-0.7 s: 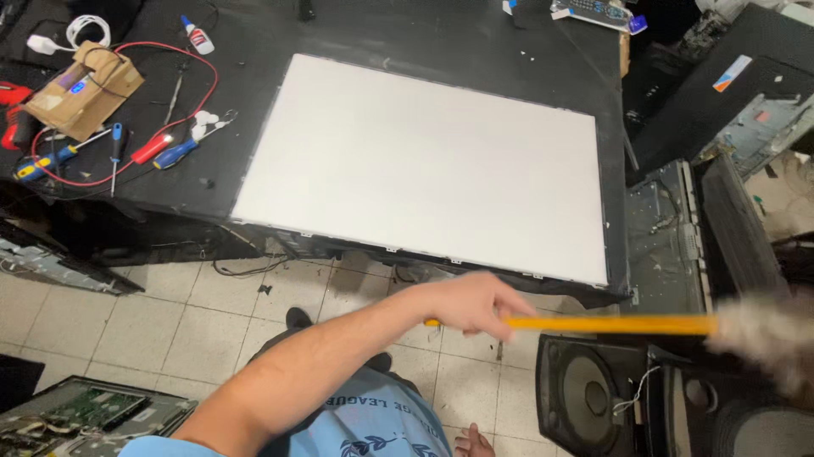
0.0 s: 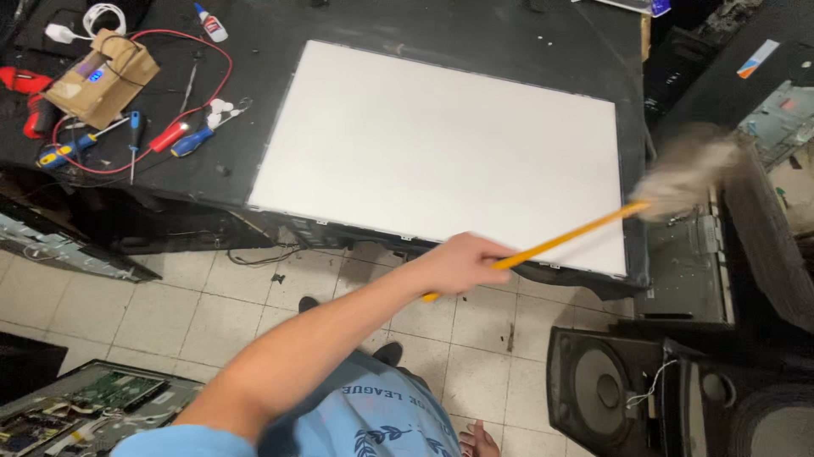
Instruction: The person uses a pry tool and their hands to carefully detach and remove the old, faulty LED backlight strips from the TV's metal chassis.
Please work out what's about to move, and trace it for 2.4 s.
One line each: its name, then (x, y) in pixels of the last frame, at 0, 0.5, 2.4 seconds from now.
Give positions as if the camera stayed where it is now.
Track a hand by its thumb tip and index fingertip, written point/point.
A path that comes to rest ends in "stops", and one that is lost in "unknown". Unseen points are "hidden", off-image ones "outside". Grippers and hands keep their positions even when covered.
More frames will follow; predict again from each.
feather duster with yellow handle: (595, 225) (200, 358) outside
left hand: (505, 280)/(520, 259) outside (24, 125)/(30, 125)
right hand: (472, 412)/(461, 422) (458, 373)/(452, 387) (500, 356)/(487, 361)

